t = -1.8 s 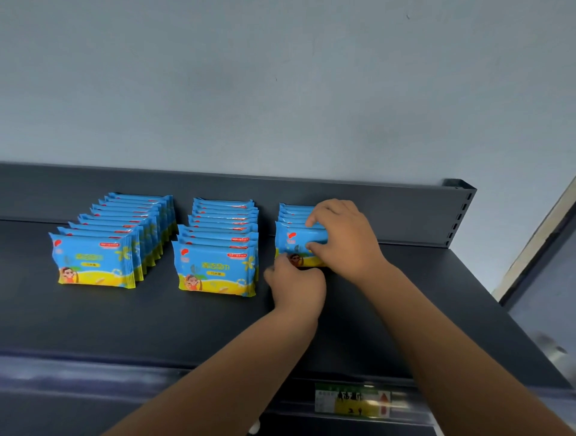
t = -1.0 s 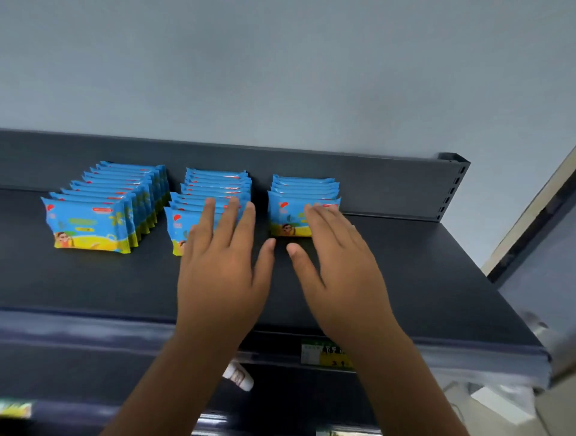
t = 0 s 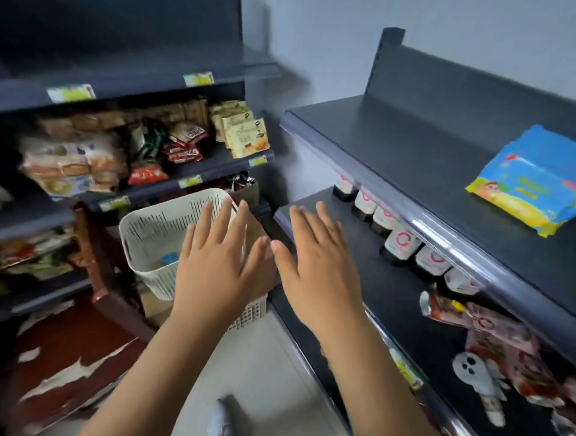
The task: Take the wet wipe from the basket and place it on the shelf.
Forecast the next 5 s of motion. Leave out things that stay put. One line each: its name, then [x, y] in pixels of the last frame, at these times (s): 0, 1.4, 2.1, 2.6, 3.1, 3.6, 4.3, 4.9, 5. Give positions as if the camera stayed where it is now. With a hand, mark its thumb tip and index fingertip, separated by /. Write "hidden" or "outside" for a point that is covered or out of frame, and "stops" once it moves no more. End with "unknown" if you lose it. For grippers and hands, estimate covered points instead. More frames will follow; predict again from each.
blue and yellow wet wipe pack: hidden [169, 266] [160, 238] [140, 164] [199, 156] [388, 207] outside outside outside
blue and yellow wet wipe pack: hidden [196, 262] [195, 233] [189, 151] [251, 148] [488, 189] outside outside outside
left hand: [262, 240]/[242, 203] [162, 263]/[161, 251] [152, 235]/[149, 234] [129, 167]/[125, 162] [183, 161]/[182, 155] [359, 204]/[359, 193] outside outside outside
right hand: [277, 237]/[294, 203] [192, 250]/[188, 244] [202, 226]/[197, 224] [202, 151]/[197, 143] [266, 155]/[265, 141] [539, 220]/[535, 199] unknown

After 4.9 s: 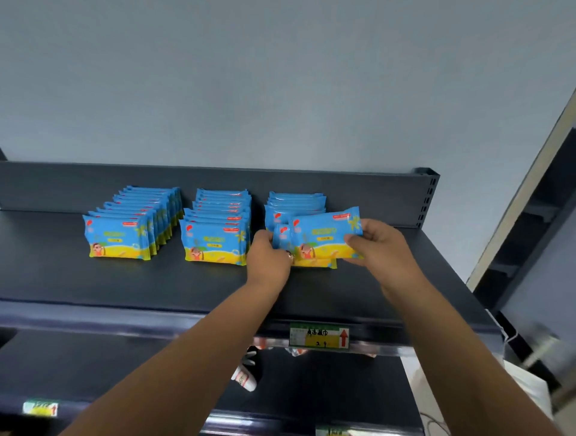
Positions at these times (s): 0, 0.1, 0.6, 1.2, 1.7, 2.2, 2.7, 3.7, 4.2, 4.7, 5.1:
blue and yellow wet wipe pack: [299, 249] [288, 240] [292, 237] hidden hidden hidden hidden hidden hidden hidden hidden
blue and yellow wet wipe pack: [326, 236] [320, 240] [312, 239] [298, 234] stops
left hand: [275, 257]/[279, 245] [273, 252]/[277, 242] [270, 230]/[270, 230] [274, 233]/[275, 234] [278, 230]/[264, 232] [279, 251]/[270, 229] [46, 346]/outside outside outside outside outside
right hand: [347, 237]/[342, 228] [343, 241]/[339, 232] [333, 243]/[334, 237] [319, 233]/[322, 222] [314, 232]/[328, 223] [300, 238]/[309, 223] [66, 329]/[89, 282] outside outside outside outside

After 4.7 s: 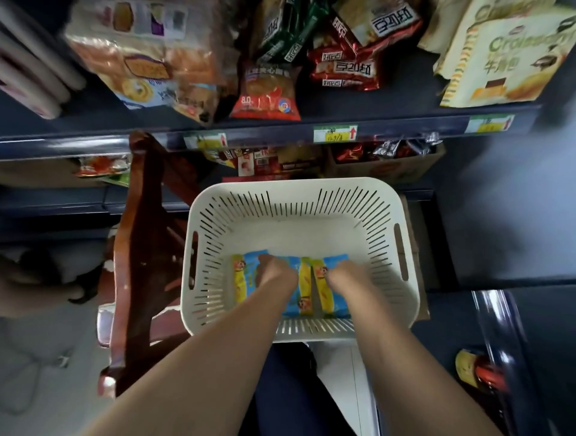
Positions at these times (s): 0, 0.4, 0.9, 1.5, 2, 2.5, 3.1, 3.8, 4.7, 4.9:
blue and yellow wet wipe pack: [293, 286] [293, 285] [284, 216] hidden hidden hidden hidden hidden hidden hidden
blue and yellow wet wipe pack: [331, 286] [331, 284] [362, 238] hidden hidden hidden hidden hidden hidden hidden
left hand: [281, 268]/[267, 264] [293, 280]/[279, 270] [277, 203]/[267, 183] unknown
right hand: [337, 274]/[336, 277] [337, 283]/[339, 277] [380, 245]/[376, 236] unknown

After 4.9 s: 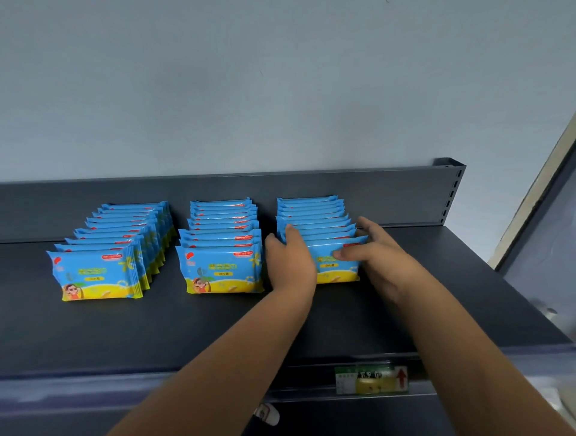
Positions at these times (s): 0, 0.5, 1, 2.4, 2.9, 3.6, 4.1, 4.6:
blue and yellow wet wipe pack: [328, 260] [327, 259] [334, 260] [344, 260] stops
left hand: [288, 226]/[288, 228] [295, 210]/[300, 209] [301, 203]/[310, 210] [164, 216]/[181, 216] [174, 214]/[201, 219] [188, 203]/[213, 214] [167, 208]/[207, 210] [190, 199]/[203, 199]
right hand: [330, 265]/[346, 224] [339, 262]/[335, 209] [346, 261]/[333, 208] [248, 224]/[249, 188] [248, 213]/[255, 216] [245, 213]/[235, 216] [250, 209]/[240, 216] [230, 206]/[245, 188]

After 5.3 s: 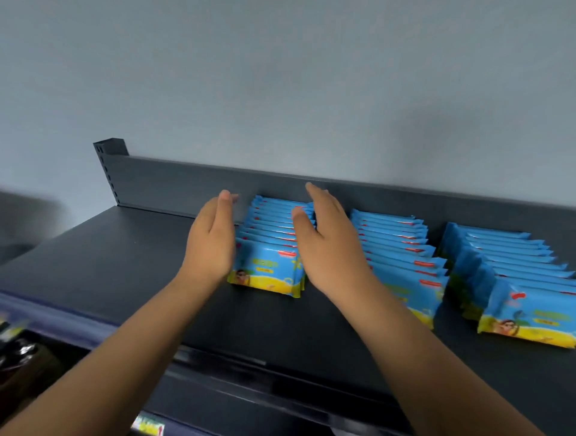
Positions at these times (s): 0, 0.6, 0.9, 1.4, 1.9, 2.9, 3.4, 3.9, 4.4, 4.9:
left hand: [226, 195]/[245, 201] [232, 205]/[263, 220] [232, 205]/[265, 223] [229, 204]/[259, 219] [228, 204]/[250, 211] outside outside outside outside outside
right hand: [297, 211]/[308, 184] [297, 221]/[289, 224] [297, 221]/[289, 223] [315, 223]/[296, 226] [312, 223]/[330, 219] outside outside outside outside outside

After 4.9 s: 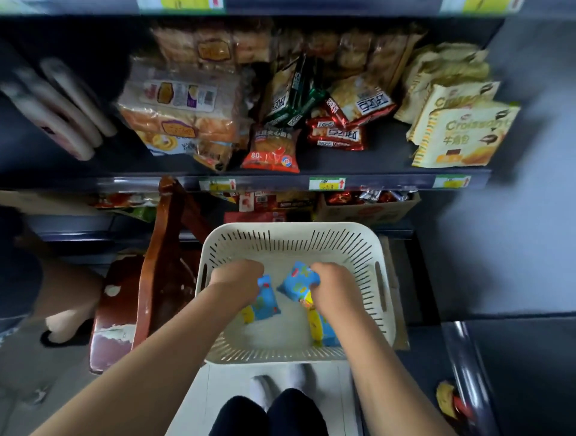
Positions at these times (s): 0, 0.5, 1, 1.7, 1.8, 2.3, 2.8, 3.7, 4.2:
blue and yellow wet wipe pack: [259, 301] [416, 323] hidden hidden hidden hidden hidden hidden hidden
blue and yellow wet wipe pack: [301, 284] outside hidden hidden hidden hidden hidden hidden hidden
left hand: [256, 282]/[257, 275] [358, 299]/[375, 286] unknown
right hand: [317, 286]/[312, 274] outside unknown

